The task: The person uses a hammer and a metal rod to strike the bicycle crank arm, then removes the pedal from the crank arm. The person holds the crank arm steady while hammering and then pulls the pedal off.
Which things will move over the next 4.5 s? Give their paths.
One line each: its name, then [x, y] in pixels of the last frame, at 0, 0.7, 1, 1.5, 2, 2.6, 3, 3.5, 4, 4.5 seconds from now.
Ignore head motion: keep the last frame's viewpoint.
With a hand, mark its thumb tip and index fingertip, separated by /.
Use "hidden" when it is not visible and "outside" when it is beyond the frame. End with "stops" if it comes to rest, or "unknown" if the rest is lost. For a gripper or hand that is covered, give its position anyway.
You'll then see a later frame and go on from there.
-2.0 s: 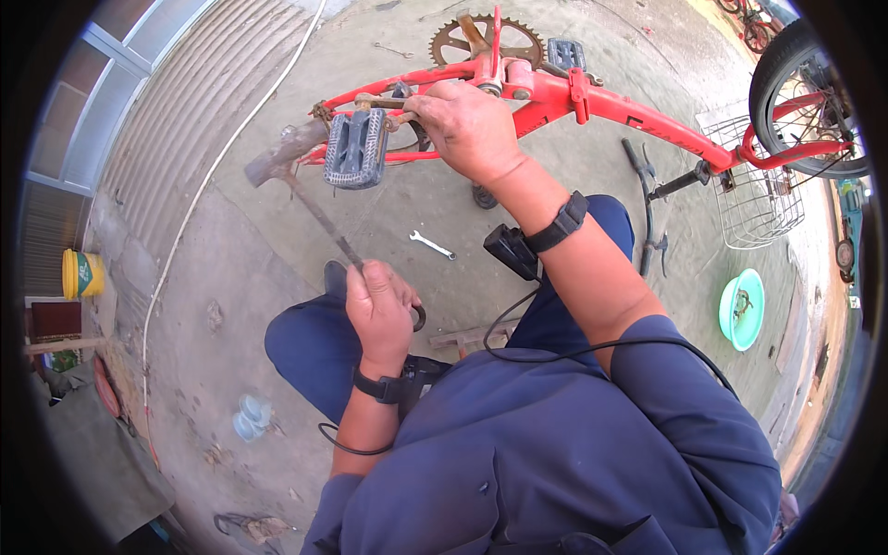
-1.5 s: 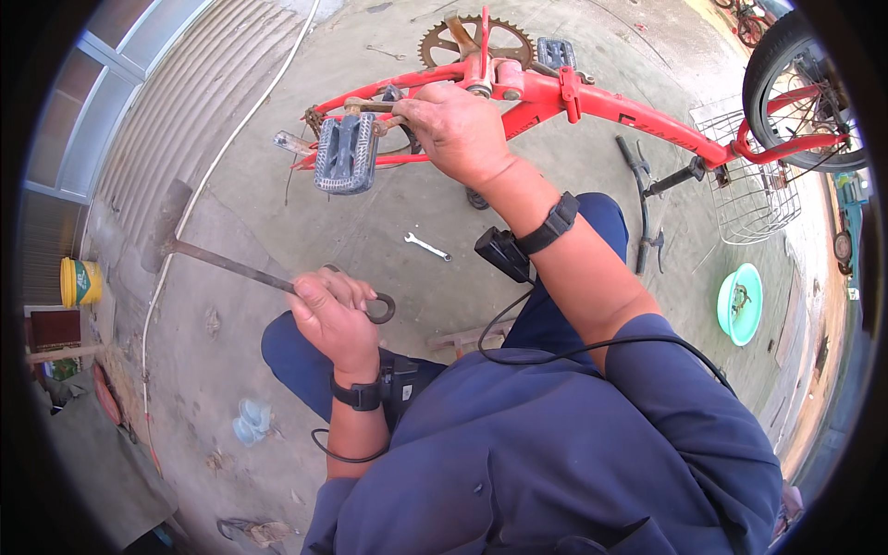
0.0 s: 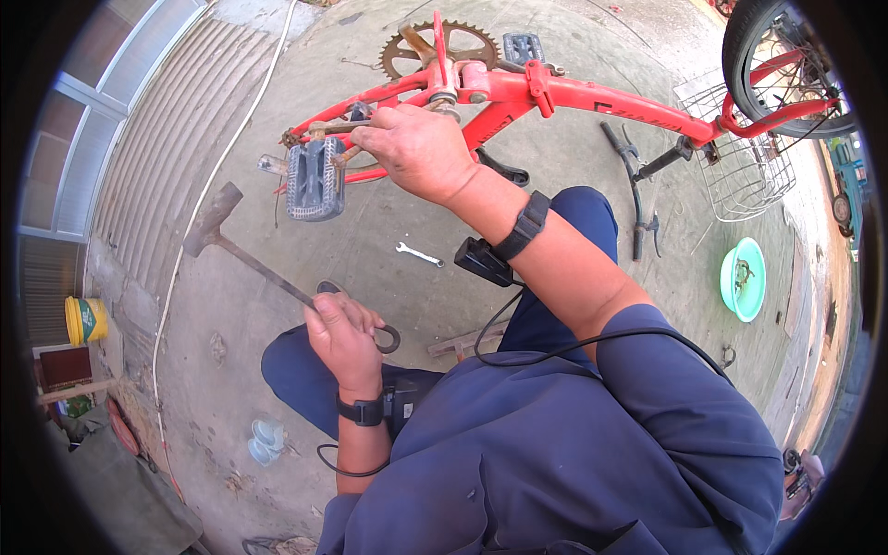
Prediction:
metal hammer with loop handle: [266, 273] [295, 261] [295, 261] [341, 260] [286, 271] [343, 253] [333, 254] [287, 262] [284, 265] [297, 259]
left hand: [315, 296]/[342, 312] [339, 292]/[361, 308] [340, 295]/[361, 309] [359, 293]/[385, 313] [322, 293]/[354, 305] [352, 282]/[377, 304] [351, 280]/[374, 303] [320, 290]/[348, 306] [319, 289]/[347, 306] [335, 289]/[361, 307]

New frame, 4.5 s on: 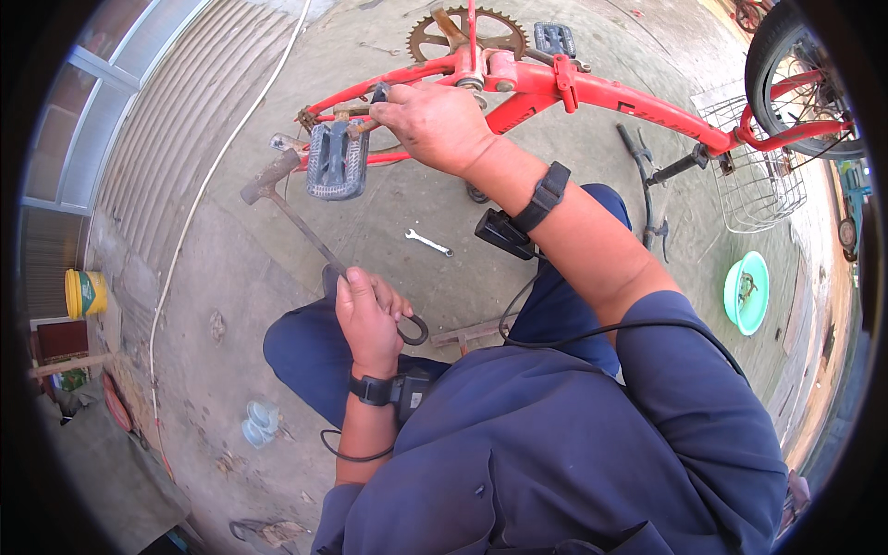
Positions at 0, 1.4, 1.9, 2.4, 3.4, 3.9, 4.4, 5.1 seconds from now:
metal hammer with loop handle: [309, 236] [344, 220] [331, 219] [235, 259] [344, 208] [302, 241] [511, 228] [560, 203]
short pointed metal rod: [369, 126] [376, 109] [375, 107] [376, 106] [381, 100] [378, 155] [508, 217] [559, 193]
bicycle crank arm with pedal: [352, 114] [352, 114] [352, 114] [352, 114] [352, 114] [352, 114] [352, 114] [370, 115]
left hand: [347, 269]/[372, 290] [375, 246]/[394, 272] [362, 251]/[380, 272] [289, 276]/[320, 283] [370, 242]/[387, 271] [344, 279]/[366, 300] [478, 255]/[471, 260] [444, 90]/[461, 101]
right hand: [392, 122]/[379, 115] [400, 108]/[382, 101] [397, 107]/[383, 96] [398, 104]/[384, 99] [399, 101]/[385, 89] [389, 151]/[381, 135] [495, 209]/[492, 227] [562, 167]/[545, 194]

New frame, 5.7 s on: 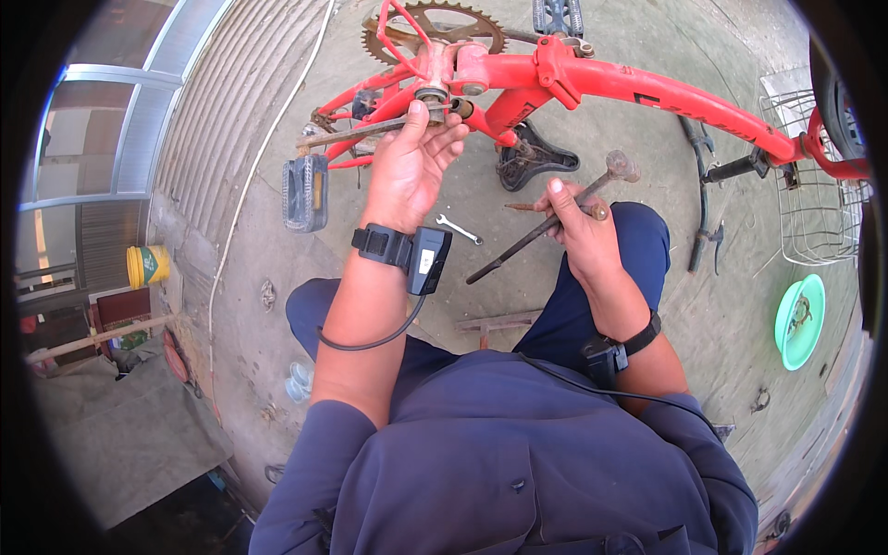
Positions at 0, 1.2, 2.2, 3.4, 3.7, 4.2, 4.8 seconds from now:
bicycle crank arm with pedal: [350, 135] [361, 140] [345, 98] [346, 97] [342, 99] [330, 124] [416, 136]
left hand: [414, 101]/[440, 104] [405, 103]/[437, 103] [391, 95]/[386, 92] [397, 96]/[391, 94] [393, 97]/[388, 96] [354, 109]/[361, 106] [398, 133]/[431, 149]

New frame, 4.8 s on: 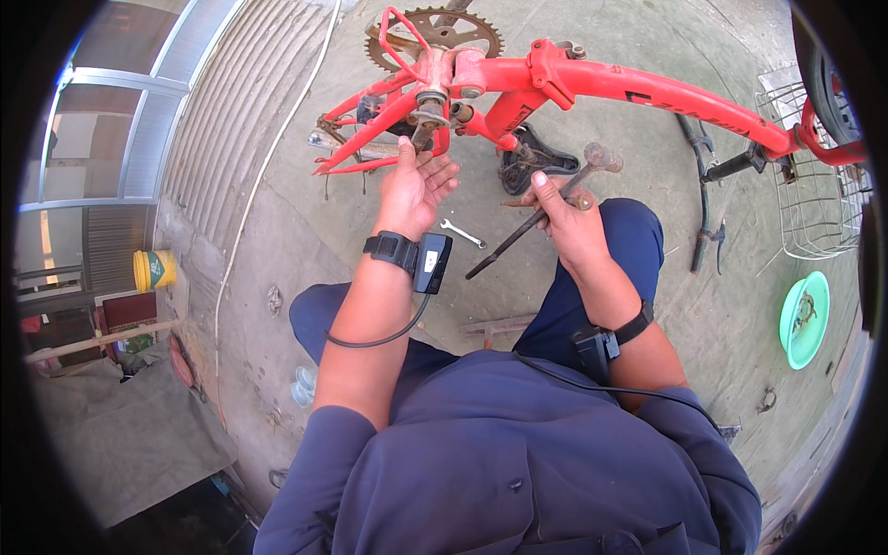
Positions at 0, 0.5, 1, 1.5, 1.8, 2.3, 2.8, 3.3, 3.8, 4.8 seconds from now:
metal hammer with loop handle: [545, 211] [548, 211] [544, 212] [598, 212] [635, 230] [638, 233] [632, 226] [627, 226] [620, 224] [618, 223]
short pointed metal rod: [545, 203] [548, 203] [544, 206] [622, 211] [638, 218] [644, 221] [637, 215] [633, 214] [627, 213] [624, 211]
bicycle crank arm with pedal: [419, 140] [451, 147] [345, 133] [521, 110] [528, 133] [492, 144] [362, 146] [352, 138] stops
left hand: [401, 137]/[433, 153] [431, 142]/[463, 153] [351, 133]/[356, 134] [471, 143]/[463, 120] [489, 175]/[480, 148] [509, 178]/[505, 151] [396, 157]/[385, 149] [381, 113]/[404, 112] stops
right hand: [537, 173]/[524, 200] [538, 172]/[528, 201] [531, 177]/[524, 206] [615, 169]/[594, 191] [664, 193]/[638, 206] [669, 196]/[643, 212] [653, 187]/[630, 206] [648, 185]/[625, 203] [640, 185]/[619, 202] [636, 181]/[617, 202]

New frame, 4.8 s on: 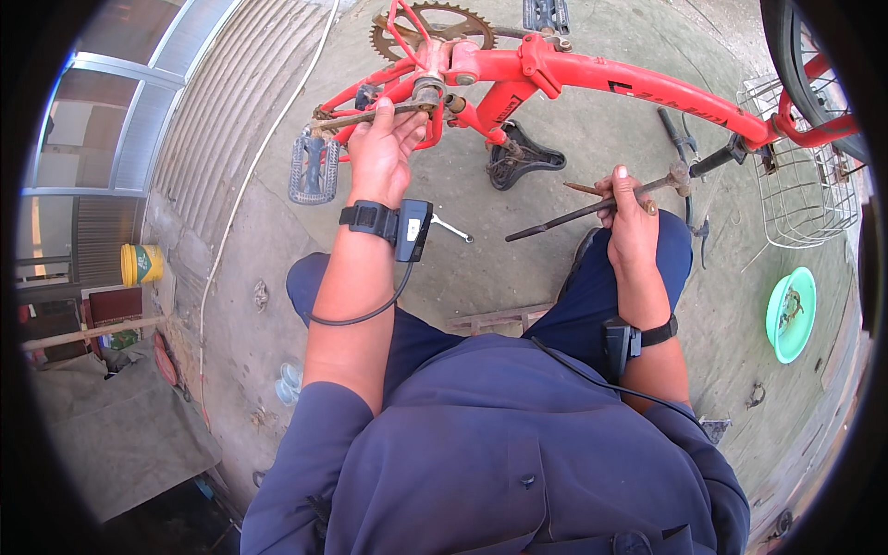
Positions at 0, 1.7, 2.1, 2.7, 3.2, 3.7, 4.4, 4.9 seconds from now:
bicycle crank arm with pedal: [350, 119] [361, 128] [369, 133] [383, 138] [375, 139] [413, 144] [453, 141] [458, 139]
left hand: [384, 97]/[403, 101] [384, 104]/[410, 110] [386, 109]/[411, 120] [396, 112]/[415, 131] [433, 108]/[413, 102] [430, 108]/[431, 107] [424, 104]/[443, 101] [422, 104]/[444, 103]

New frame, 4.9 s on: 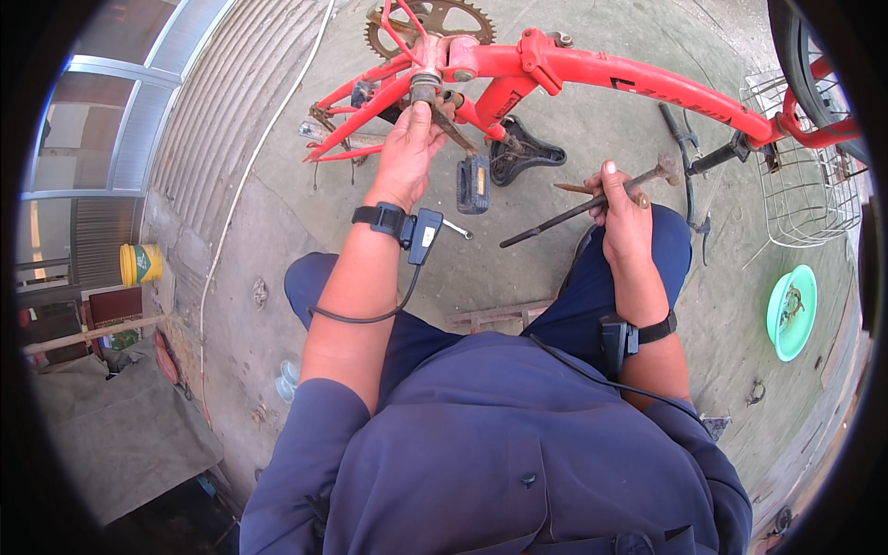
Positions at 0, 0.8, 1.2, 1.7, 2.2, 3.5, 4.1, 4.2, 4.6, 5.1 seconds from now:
metal hammer with loop handle: [597, 203] [584, 213] [528, 217] [339, 188] [330, 194] [332, 192] [337, 188] stops
short pointed metal rod: [601, 191] [590, 201] [522, 211] [498, 107] [472, 80] [471, 84] [468, 87] [470, 89] [494, 105] [532, 130]
bicycle crank arm with pedal: [457, 136] [452, 132] [452, 132] [452, 132] [450, 127] [439, 132] [431, 133] [432, 134] [449, 130] [457, 135]
left hand: [420, 100]/[442, 99] [470, 208]/[459, 188] [508, 275]/[502, 257] [365, 239]/[377, 241] [357, 244]/[370, 246] [361, 240]/[375, 243] [365, 237]/[377, 241] stops
right hand: [608, 161]/[591, 182] [594, 168]/[578, 195] [512, 177]/[502, 210] [465, 93]/[474, 117] [444, 70]/[456, 91] [444, 81]/[460, 93] [437, 88]/[453, 97] [438, 95]/[448, 102] [463, 122]/[474, 106] [522, 131]/[515, 114]

